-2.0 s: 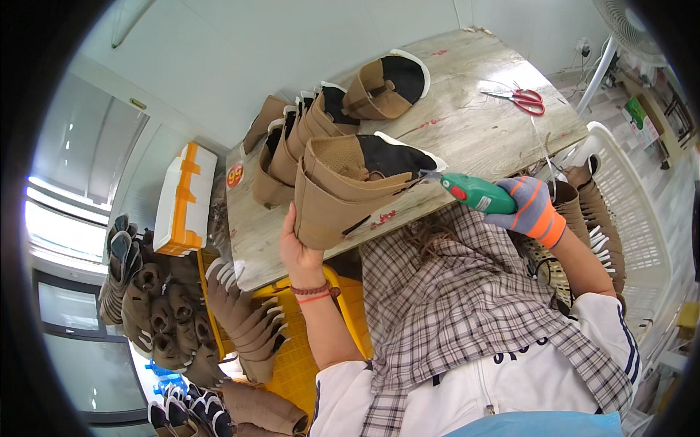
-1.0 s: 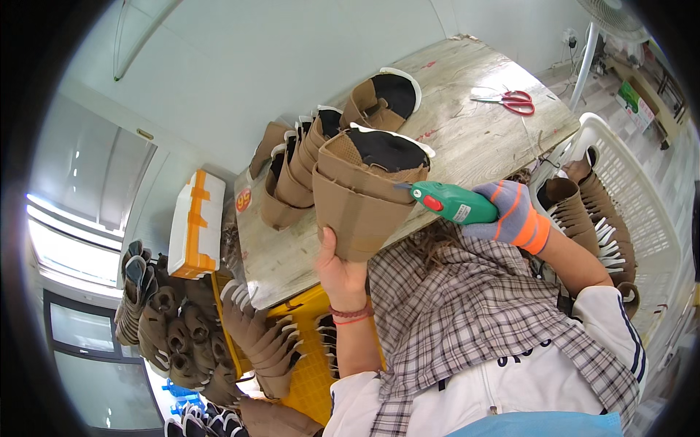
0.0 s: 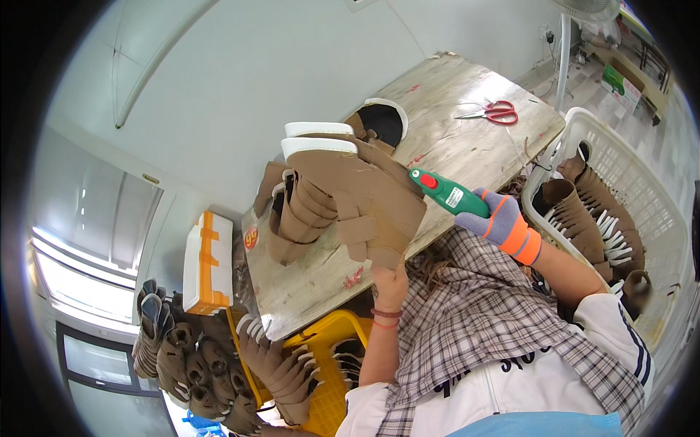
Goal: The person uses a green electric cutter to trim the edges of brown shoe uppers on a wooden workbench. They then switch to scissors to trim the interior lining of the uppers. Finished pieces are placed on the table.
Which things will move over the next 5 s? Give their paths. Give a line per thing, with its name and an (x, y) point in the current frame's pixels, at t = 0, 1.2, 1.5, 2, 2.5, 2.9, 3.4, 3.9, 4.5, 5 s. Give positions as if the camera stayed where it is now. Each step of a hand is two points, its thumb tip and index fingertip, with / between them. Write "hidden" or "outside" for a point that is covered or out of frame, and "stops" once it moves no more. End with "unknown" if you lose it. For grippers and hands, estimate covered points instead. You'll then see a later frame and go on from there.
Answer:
green electric cutter: (447, 193) (460, 191) (451, 210) (441, 214) (439, 202) (444, 188) (469, 158) (524, 155) (500, 166) (442, 200)
brown shoe upper: (366, 208) (336, 200) (345, 214) (362, 209) (353, 191) (369, 176) (407, 166) (443, 127) stops
brown shoe upper: (377, 160) (440, 138) (440, 138) (440, 138) (440, 138) (440, 138) (440, 138) hidden hidden hidden
brown shoe upper: (378, 123) (378, 123) (378, 123) (378, 123) (378, 123) (378, 123) (378, 123) (371, 127) (372, 147) (333, 206)
left hand: (402, 252)/(403, 246) (291, 207)/(299, 192) (301, 223)/(309, 211) (325, 214)/(334, 202) (365, 225)/(354, 208) (399, 220)/(397, 215) (412, 227)/(415, 219) (394, 142)/(383, 137) (345, 160)/(347, 154) (292, 221)/(300, 207)
right hand: (456, 220)/(465, 206) (469, 216)/(479, 189) (462, 235)/(470, 205) (451, 241)/(459, 209) (448, 230)/(456, 206) (451, 216)/(461, 199) (474, 180)/(480, 177) (525, 172)/(526, 175) (502, 185)/(507, 186) (451, 226)/(463, 198)

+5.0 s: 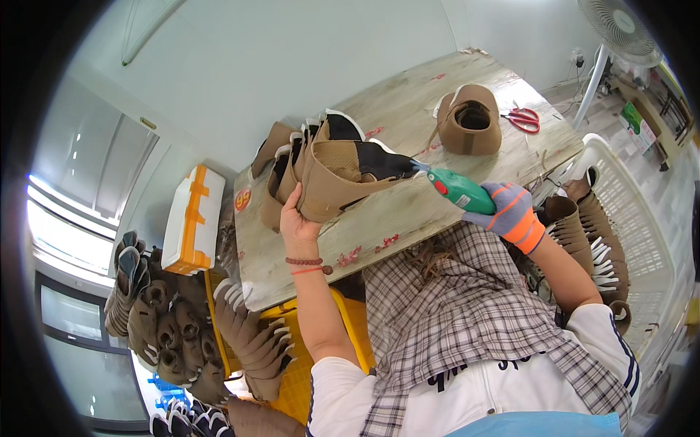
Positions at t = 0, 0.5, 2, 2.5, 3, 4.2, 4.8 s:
green electric cutter: (460, 191) (450, 210) (488, 197) (449, 220) (448, 226) (464, 210) (462, 189)
brown shoe upper: (345, 177) (362, 183) (470, 111) stops
brown shoe upper: (272, 208) (272, 208) (279, 210) (252, 250) (267, 239) (394, 167) (396, 153)
left hand: (297, 186)/(307, 172) (310, 189)/(324, 177) (277, 219)/(274, 219) (230, 275)/(229, 260) (208, 278)/(210, 253) (334, 181)/(341, 160) (400, 196)/(397, 185)
right hand: (466, 220)/(481, 194) (457, 236)/(473, 207) (488, 219)/(496, 204) (456, 245)/(465, 220) (456, 252)/(468, 217) (470, 242)/(482, 209) (464, 221)/(477, 199)

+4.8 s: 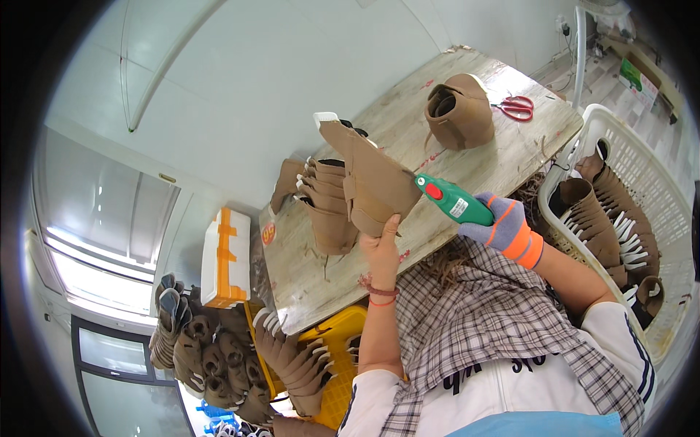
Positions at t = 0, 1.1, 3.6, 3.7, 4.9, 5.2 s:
green electric cutter: (453, 200) (487, 177) (474, 194) (477, 198) (460, 203) (475, 184)
brown shoe upper: (374, 184) (389, 142) (399, 138) stops
brown shoe upper: (331, 227) (331, 227) (375, 213) (377, 211) (381, 190) (371, 131)
left hand: (395, 217)/(392, 208) (388, 164)/(372, 151) (344, 225)/(347, 209) (335, 219)/(341, 203) (349, 204)/(353, 184) (381, 170)/(373, 153)
right hand: (458, 231)/(471, 206) (490, 200)/(497, 193) (482, 225)/(493, 200) (485, 229)/(495, 203) (466, 234)/(478, 205) (474, 214)/(484, 194)

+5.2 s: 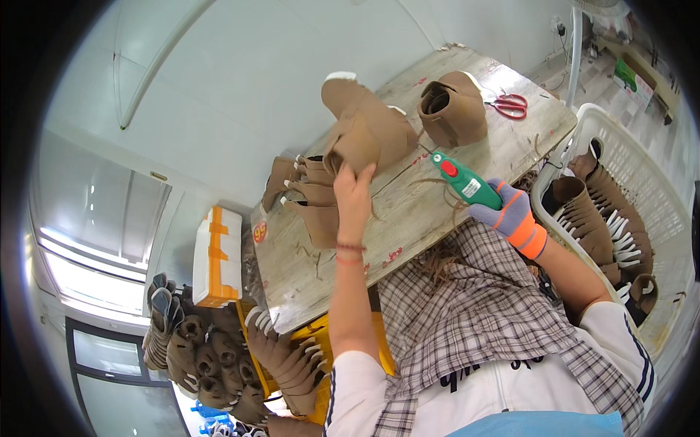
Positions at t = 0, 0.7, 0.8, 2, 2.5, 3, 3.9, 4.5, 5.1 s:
green electric cutter: (466, 182) (453, 208) (447, 215) (441, 204) (458, 179) (474, 216) (453, 219) (437, 194) (464, 191)
brown shoe upper: (318, 222) (310, 222) (295, 230) (355, 202) (380, 203) (352, 215) (362, 209) (347, 201) (312, 121)
left hand: (371, 168)/(363, 152) (331, 225)/(319, 224) (321, 232)/(309, 229) (402, 236)/(398, 230) (397, 241)/(391, 228) (306, 214)/(315, 200) (323, 209)/(331, 195) (350, 204)/(347, 184) (334, 148)/(322, 138)
right hand: (466, 213)/(475, 193) (458, 232)/(468, 212) (454, 239)/(463, 217) (448, 234)/(461, 215) (465, 209)/(474, 195) (482, 243)/(492, 216) (463, 249)/(472, 217) (444, 224)/(454, 203) (470, 219)/(477, 202)

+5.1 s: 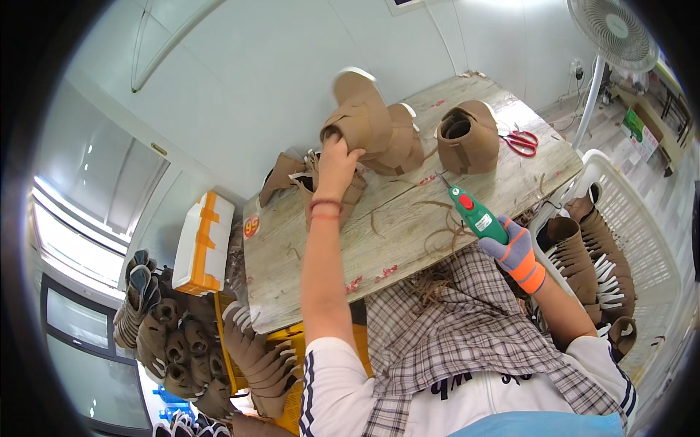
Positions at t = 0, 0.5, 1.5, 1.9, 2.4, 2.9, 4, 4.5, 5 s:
green electric cutter: (477, 216) (475, 222) (442, 229) (451, 213) (477, 200) (471, 237) (451, 228) (478, 208) (482, 217)
brown shoe upper: (359, 118) (362, 138) stops
brown shoe upper: (312, 197) (331, 201) (364, 210) (380, 197) (386, 209) (368, 214) (372, 200) (364, 122) (307, 163)
left hand: (358, 151)/(347, 139) (336, 214)/(327, 213) (376, 241)/(368, 229) (403, 246)/(401, 239) (364, 236)/(362, 215) (319, 216)/(330, 202) (355, 226)/(349, 201) (359, 171)/(353, 162) (334, 201)/(324, 207)
right hand: (479, 243)/(487, 229) (477, 246)/(484, 234) (447, 261)/(458, 237) (454, 243)/(464, 230) (478, 229)/(487, 213) (477, 265)/(492, 242) (454, 259)/(466, 236) (478, 234)/(487, 221) (481, 241)/(490, 229)

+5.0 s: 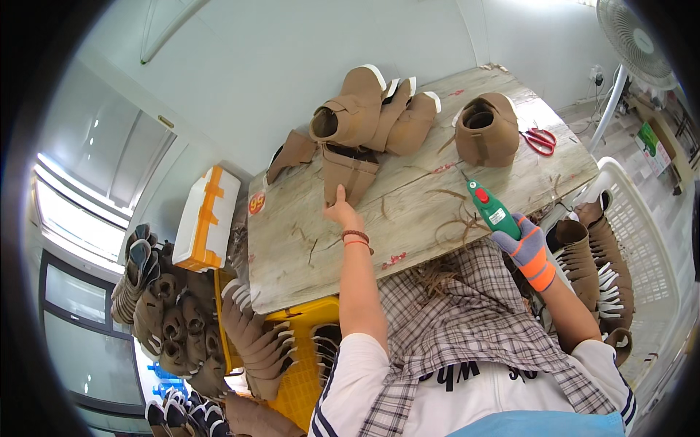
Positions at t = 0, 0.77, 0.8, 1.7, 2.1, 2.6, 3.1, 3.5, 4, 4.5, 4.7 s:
green electric cutter: (493, 211) (453, 229) (452, 230) (469, 240) (464, 238) (461, 219) (475, 203) (486, 189) (496, 202) (479, 222) (478, 221)
brown shoe upper: (343, 179) (298, 220) (295, 220) (358, 207) (377, 198) (386, 180) (401, 172) (423, 176) (402, 172) stops
brown shoe upper: (355, 161) (320, 203) (322, 206) (327, 270) (327, 270) (327, 270) (327, 270) (327, 270) (327, 270) (324, 246) (317, 213)
left hand: (340, 184)/(329, 190) (296, 234)/(291, 223) (292, 235)/(287, 223) (300, 209)/(313, 196) (327, 200)/(343, 185) (380, 215)/(375, 193) (416, 230)/(416, 223) (420, 246)/(425, 239) (402, 257)/(395, 250) (336, 273)/(339, 269) (334, 257)/(335, 255)
right hand: (491, 236)/(500, 224) (457, 255)/(472, 232) (455, 256)/(472, 233) (475, 266)/(490, 236) (469, 266)/(483, 237) (462, 250)/(474, 226) (476, 228)/(484, 222) (489, 213)/(493, 211) (495, 222)/(500, 217) (481, 243)/(487, 236) (483, 243)/(489, 237)

